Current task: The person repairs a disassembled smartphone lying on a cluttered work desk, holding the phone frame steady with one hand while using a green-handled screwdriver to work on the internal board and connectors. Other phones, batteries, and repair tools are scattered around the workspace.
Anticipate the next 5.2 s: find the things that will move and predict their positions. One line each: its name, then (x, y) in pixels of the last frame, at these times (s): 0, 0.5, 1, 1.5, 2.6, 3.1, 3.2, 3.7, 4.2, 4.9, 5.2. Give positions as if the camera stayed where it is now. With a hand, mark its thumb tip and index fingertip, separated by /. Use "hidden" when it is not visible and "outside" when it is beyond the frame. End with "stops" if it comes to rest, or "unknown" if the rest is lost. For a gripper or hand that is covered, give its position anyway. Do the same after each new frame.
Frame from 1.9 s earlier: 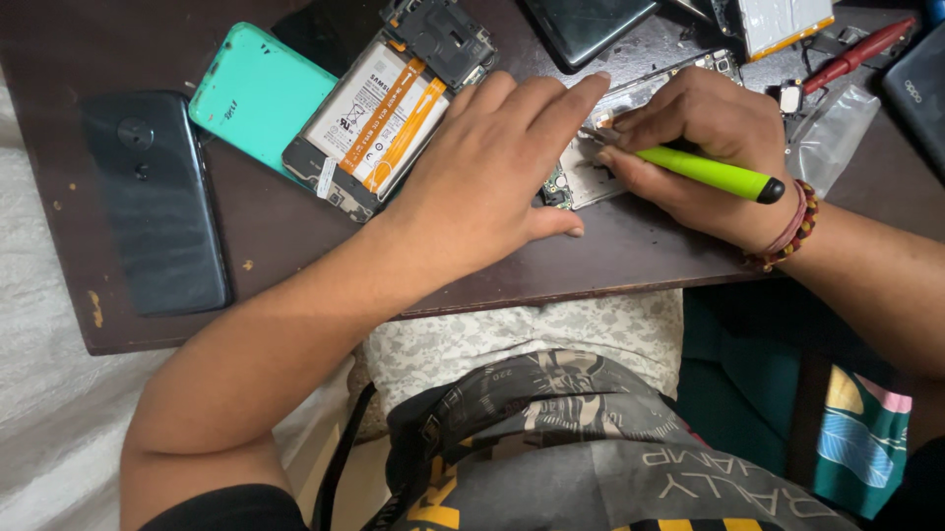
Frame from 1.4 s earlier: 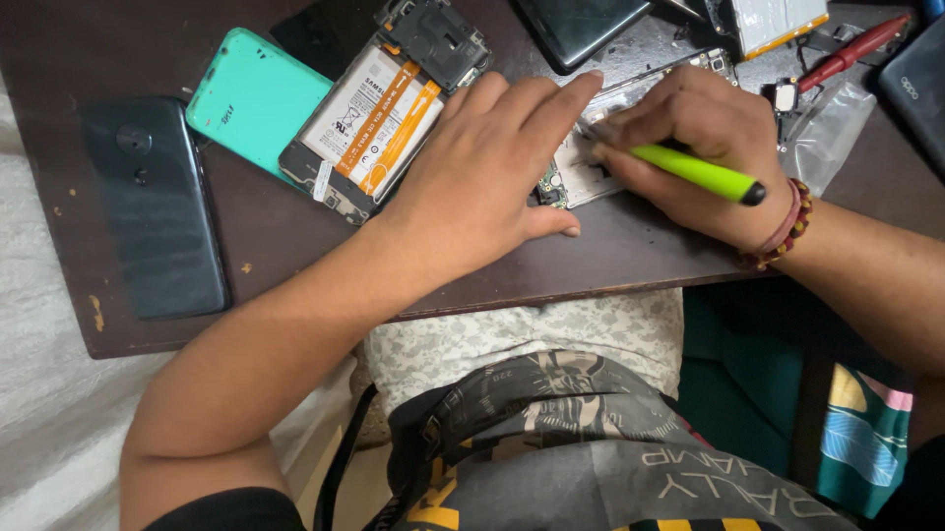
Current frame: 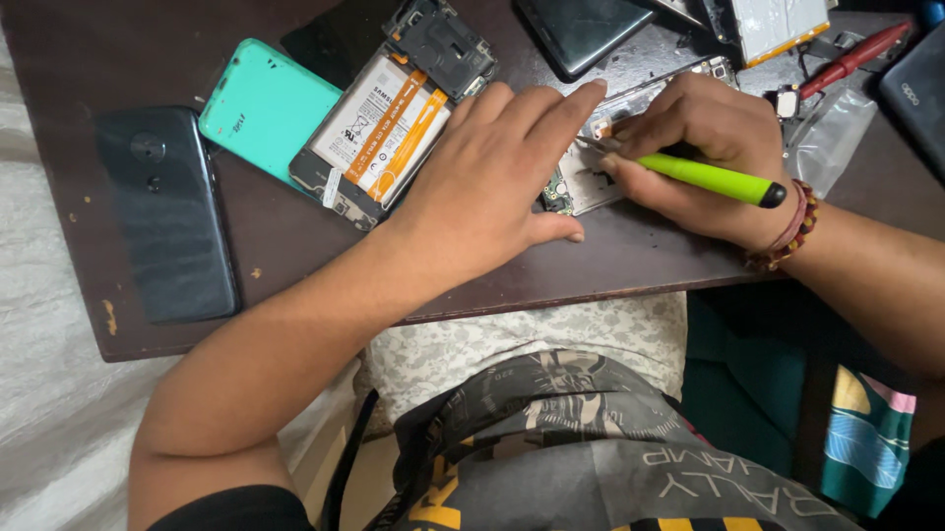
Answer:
green-handled screwdriver: (687, 171) (684, 169) (681, 172) (668, 180) (691, 176) (688, 171) (688, 169) (697, 171) (687, 170) stops
left hand: (574, 237)/(595, 81) (575, 235)/(599, 78) (577, 235)/(603, 80) (574, 236)/(597, 82) (575, 243)/(602, 67) stops

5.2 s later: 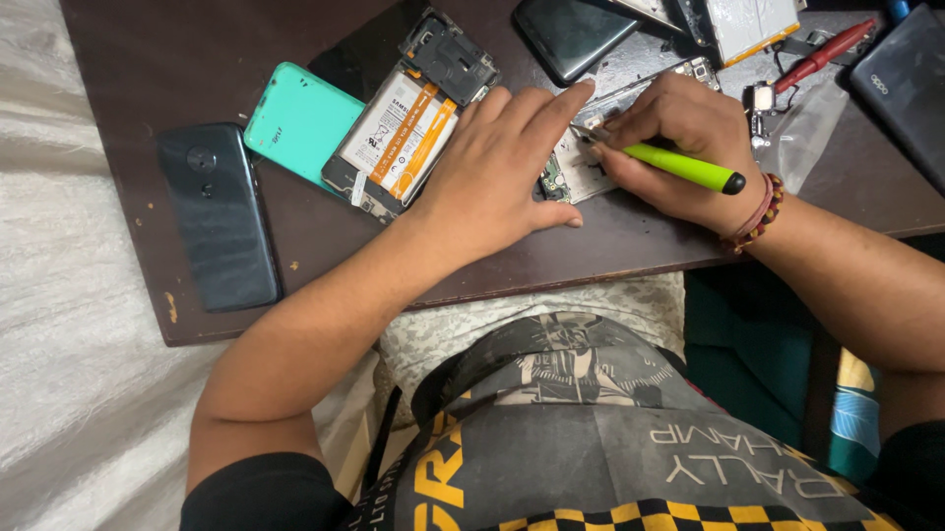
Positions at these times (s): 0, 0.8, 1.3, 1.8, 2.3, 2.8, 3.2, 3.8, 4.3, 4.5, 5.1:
green-handled screwdriver: (663, 159) (661, 163) (660, 161) (661, 166) (656, 164) (668, 167) (689, 184) (719, 233) (656, 228) (654, 225) (637, 237)
disassembled silver phone frame: (625, 125) (629, 125) (630, 126) (628, 127) (627, 128) (630, 129) (643, 146) (644, 176) (638, 167) (636, 162) (629, 160)
left hand: (575, 224)/(586, 79) (576, 223)/(591, 77) (577, 224)/(592, 79) (575, 225)/(587, 79) (576, 225)/(590, 82) (576, 224)/(587, 81) (585, 242)/(596, 103) (590, 282)/(568, 179) (588, 269)/(546, 175) (585, 267)/(544, 176) (574, 263)/(539, 180)
right hand: (601, 153)/(625, 145) (602, 153)/(626, 143) (602, 154)/(624, 143) (604, 156)/(627, 149) (597, 155)/(621, 145) (608, 157)/(631, 151) (621, 172)/(646, 166) (644, 221)/(676, 210) (595, 208)/(624, 206) (590, 206)/(619, 204) (581, 209)/(607, 207)

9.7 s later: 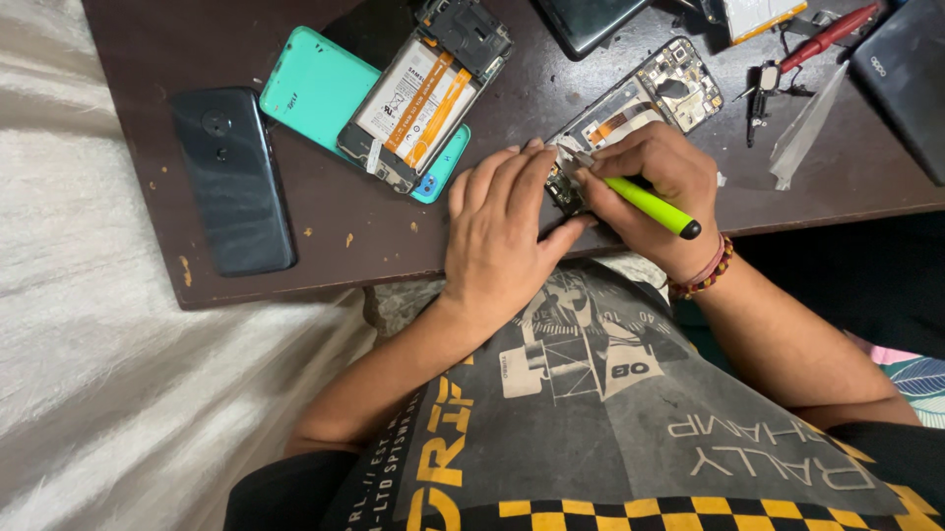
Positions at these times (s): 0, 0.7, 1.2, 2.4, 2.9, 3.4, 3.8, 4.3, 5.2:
green-handled screwdriver: (633, 195) (632, 196) (634, 195) (634, 195) (634, 194) (638, 193) (646, 188) (668, 184) (676, 183)
right hand: (582, 175)/(610, 173) (580, 176)/(609, 174) (584, 172)/(612, 170) (585, 175)/(609, 172) (583, 175)/(612, 172) (590, 170)/(613, 168) (595, 164)/(621, 161) (612, 156)/(640, 153) (635, 173)/(654, 163)

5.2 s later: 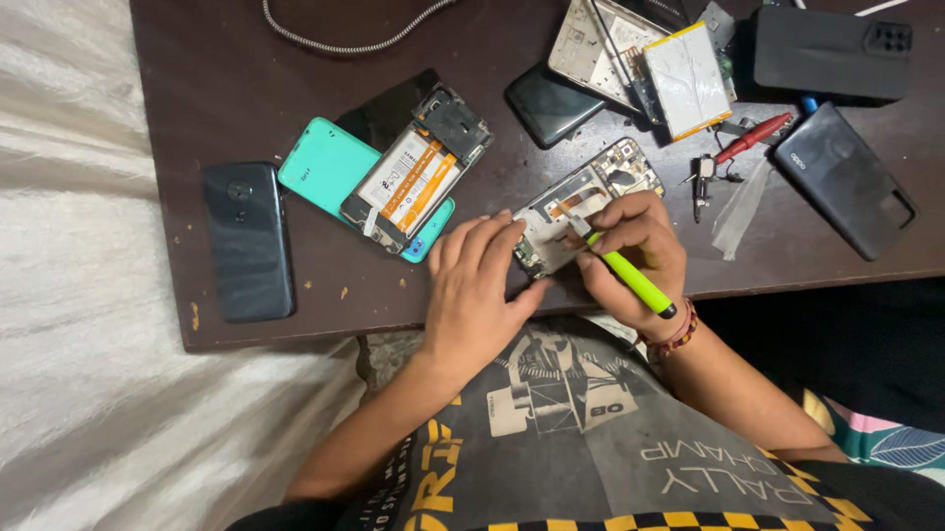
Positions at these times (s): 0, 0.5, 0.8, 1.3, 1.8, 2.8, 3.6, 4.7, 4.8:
green-handled screwdriver: (620, 265) (609, 273) (609, 273) (604, 266) (598, 266) (570, 284) (585, 288) (594, 291) (595, 291)
disassembled silver phone frame: (585, 208) (570, 221) (571, 222) (575, 224) (574, 225) (571, 224) (573, 224) (571, 217) (571, 216)
left hand: (541, 285)/(518, 222) (525, 294)/(507, 232) (530, 295)/(510, 228) (534, 297)/(509, 217) (536, 296)/(508, 217) (530, 293)/(509, 224) (533, 296)/(508, 222) (501, 274)/(516, 248) (503, 274)/(515, 250)
right hand: (585, 255)/(600, 248) (577, 264)/(589, 258) (568, 261)/(586, 256) (559, 251)/(582, 248) (555, 254)/(581, 251) (539, 266)/(553, 265) (550, 267)/(574, 270) (551, 288)/(571, 278) (553, 289)/(574, 278)

